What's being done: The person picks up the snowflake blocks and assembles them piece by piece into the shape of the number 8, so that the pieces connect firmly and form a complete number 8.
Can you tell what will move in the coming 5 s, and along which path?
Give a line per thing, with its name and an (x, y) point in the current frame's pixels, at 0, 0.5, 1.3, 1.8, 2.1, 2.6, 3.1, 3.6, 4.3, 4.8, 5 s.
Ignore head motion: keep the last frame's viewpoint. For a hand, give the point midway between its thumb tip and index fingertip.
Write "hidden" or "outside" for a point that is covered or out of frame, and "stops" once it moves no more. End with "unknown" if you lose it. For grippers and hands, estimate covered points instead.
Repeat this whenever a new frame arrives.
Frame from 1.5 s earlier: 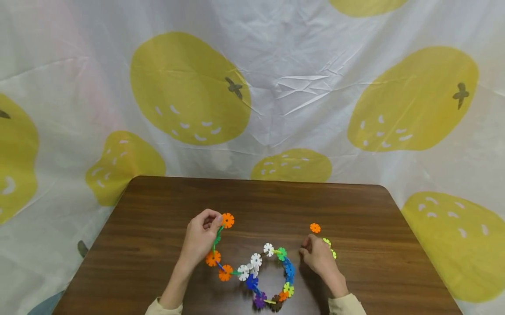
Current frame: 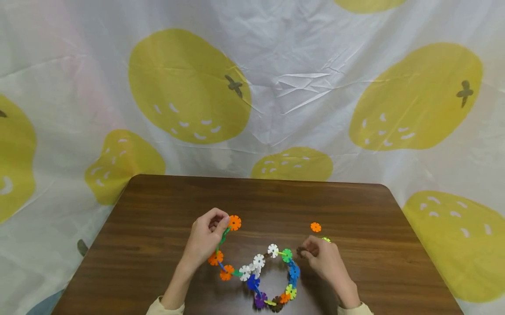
multicolored snowflake block figure-eight assembly: (251, 271) (252, 273) (252, 276) (250, 275) (250, 274) (251, 274) (254, 274) (252, 274) (252, 276) (253, 279) (255, 281)
brown snowflake block: (301, 252) (254, 224) (245, 225) (239, 224) (238, 225) (240, 225) (244, 226) (242, 226) (243, 228) (243, 234) (240, 234)
brown snowflake block: (312, 241) (312, 241) (312, 241) (311, 241) (310, 240) (309, 240) (267, 227) (258, 225) (253, 229) (251, 236) (249, 235)
left hand: (235, 216) (236, 217) (238, 218) (235, 215) (234, 217) (236, 217) (240, 218) (239, 218) (240, 219) (253, 227) (249, 227)
right hand: (302, 246) (260, 220) (252, 222) (279, 223) (310, 235) (307, 237) (273, 222) (265, 219) (259, 222) (259, 229) (263, 229)

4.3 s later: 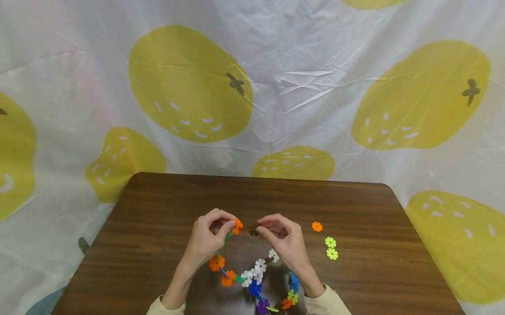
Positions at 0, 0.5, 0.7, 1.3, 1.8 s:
brown snowflake block: (254, 229) (252, 237) (250, 235) (231, 231) (230, 232)
orange snowflake block: (317, 227) (317, 227) (317, 227) (317, 226) (307, 239)
left hand: (241, 219) (254, 227) (250, 227) (237, 221) (236, 221)
right hand: (260, 222) (260, 229) (264, 229) (309, 227) (307, 232)

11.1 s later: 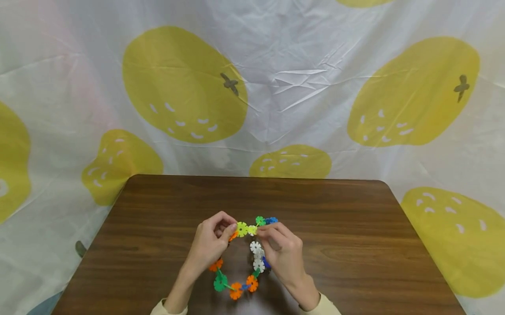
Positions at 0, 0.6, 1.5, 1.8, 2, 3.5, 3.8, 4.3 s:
multicolored snowflake block figure-eight assembly: (257, 258) (255, 258) (257, 252) (258, 246) (259, 243) (257, 237) stops
right hand: (260, 230) (258, 232) (258, 240) (260, 236) (261, 233) (257, 229) stops

